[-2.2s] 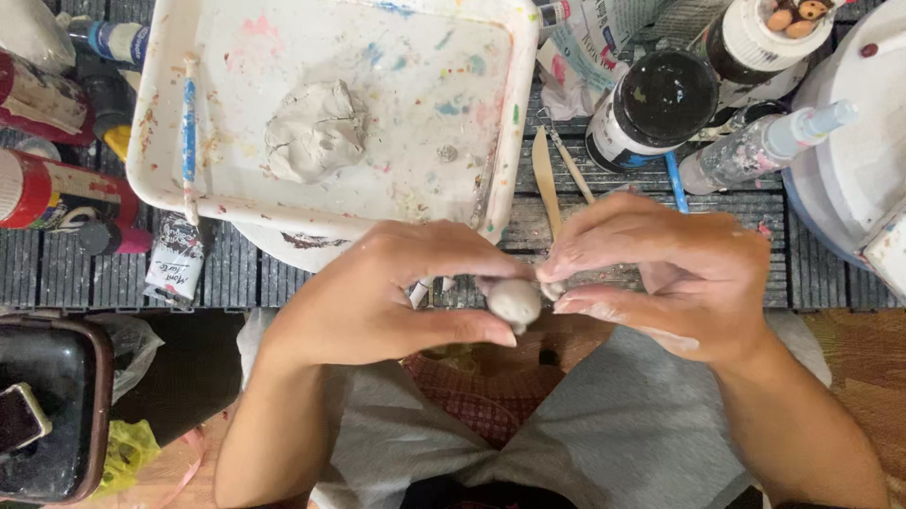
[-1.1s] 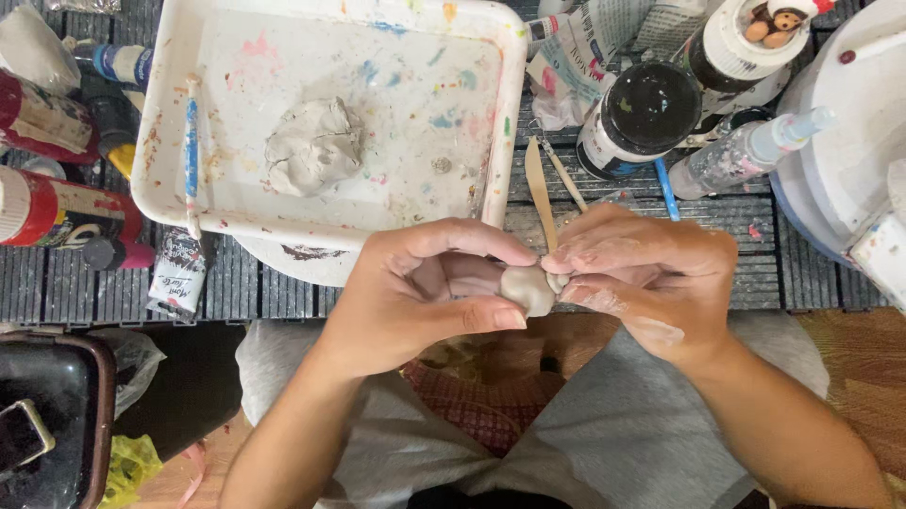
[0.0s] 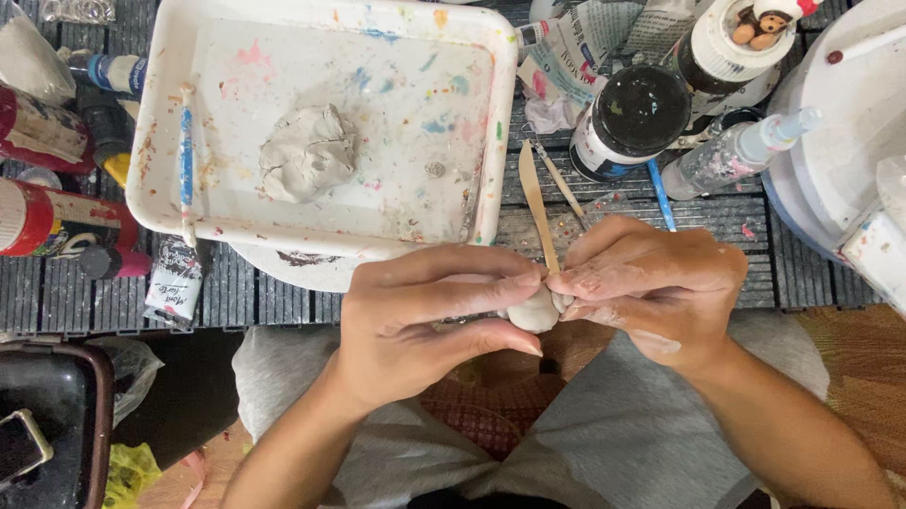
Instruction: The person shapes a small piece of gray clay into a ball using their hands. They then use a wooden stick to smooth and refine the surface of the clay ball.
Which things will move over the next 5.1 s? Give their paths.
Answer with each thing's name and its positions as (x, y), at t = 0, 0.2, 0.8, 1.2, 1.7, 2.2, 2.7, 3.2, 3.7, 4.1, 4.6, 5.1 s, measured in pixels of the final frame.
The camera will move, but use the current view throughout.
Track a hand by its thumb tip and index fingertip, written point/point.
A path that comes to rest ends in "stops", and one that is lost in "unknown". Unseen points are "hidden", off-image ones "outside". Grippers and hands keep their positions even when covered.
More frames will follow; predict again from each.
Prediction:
gray clay ball: (534, 310) (532, 310) (528, 304) (517, 294) (400, 177) (405, 182) (386, 187) (408, 213) (436, 251) (452, 275) (448, 283) (452, 287)
small gray clay bit: (561, 300) (559, 299) (557, 296) (571, 235) (517, 131) (434, 160) (432, 168) stops
wooden sculpting knife: (537, 205) (537, 205) (537, 205) (537, 205) (537, 205) (537, 205) (537, 205) (557, 234) (590, 187) (560, 290) (547, 300) (547, 306)
left hand: (523, 349)/(526, 282) (526, 349)/(529, 284) (530, 348)/(521, 307) (527, 333)/(510, 279) (420, 202)/(386, 153) (416, 212)/(395, 166) (406, 222)/(375, 161) (419, 252)/(401, 187) (423, 287)/(431, 214) (441, 317)/(450, 246) (434, 324)/(448, 256) (442, 330)/(447, 261)
right hand: (581, 315)/(584, 283) (581, 312)/(584, 280) (581, 313)/(583, 274) (594, 249)/(586, 218) (548, 150)/(538, 120) (482, 156)/(469, 136) (461, 154)/(459, 130) (554, 213)/(565, 179) (598, 214)/(606, 186) (589, 295)/(590, 267) (571, 298)/(571, 296) (565, 316)/(576, 278)

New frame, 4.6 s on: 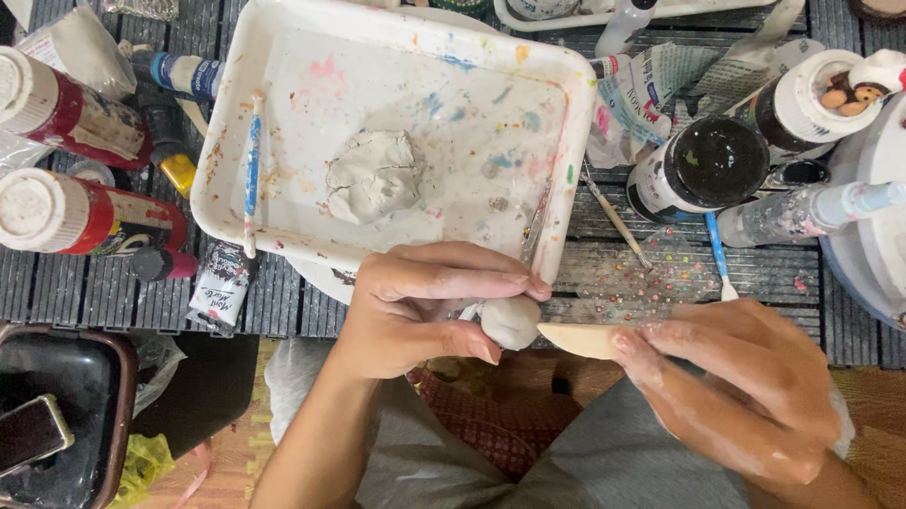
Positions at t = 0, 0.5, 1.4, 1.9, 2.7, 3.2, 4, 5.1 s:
gray clay ball: (510, 321) (512, 325) (521, 338) (524, 345) (522, 370) (538, 330) (539, 344) (515, 289)
wooden sculpting knife: (602, 342) (600, 348) (603, 359) (604, 359) (603, 383) (612, 347) (618, 348) (640, 312)
left hand: (492, 361)/(511, 293) (497, 366)/(510, 299) (497, 370)/(517, 309) (499, 376)/(523, 310) (493, 392)/(533, 331) (530, 368)/(528, 305) (511, 375)/(543, 300) (514, 328)/(504, 252)
right hand: (622, 340)/(629, 343) (614, 357)/(634, 324) (614, 358)/(631, 328) (626, 357)/(639, 329) (620, 367)/(639, 357) (622, 357)/(632, 331) (629, 353)/(649, 322) (653, 315)/(633, 294)

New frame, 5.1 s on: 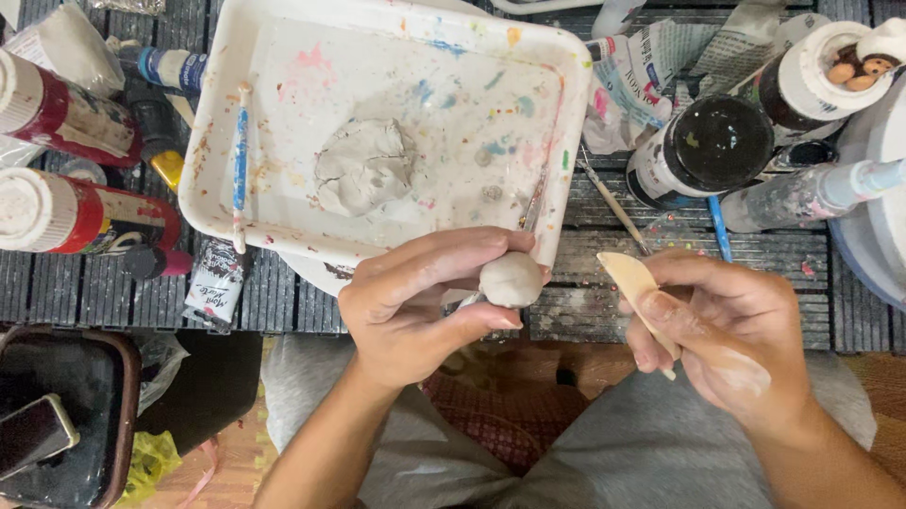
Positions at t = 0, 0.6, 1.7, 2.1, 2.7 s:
gray clay ball: (510, 280) (529, 280) (406, 196) (363, 153) (402, 168)
wooden sculpting knife: (641, 301) (626, 293) (600, 238) (445, 180) (542, 77)
left hand: (509, 320)/(498, 243) (529, 315)/(530, 251) (420, 220)/(400, 182) (381, 179)/(344, 136) (428, 199)/(391, 136)
right hand: (655, 305)/(634, 283) (638, 318)/(636, 275) (606, 260)/(605, 218) (483, 214)/(445, 178) (555, 96)/(553, 63)

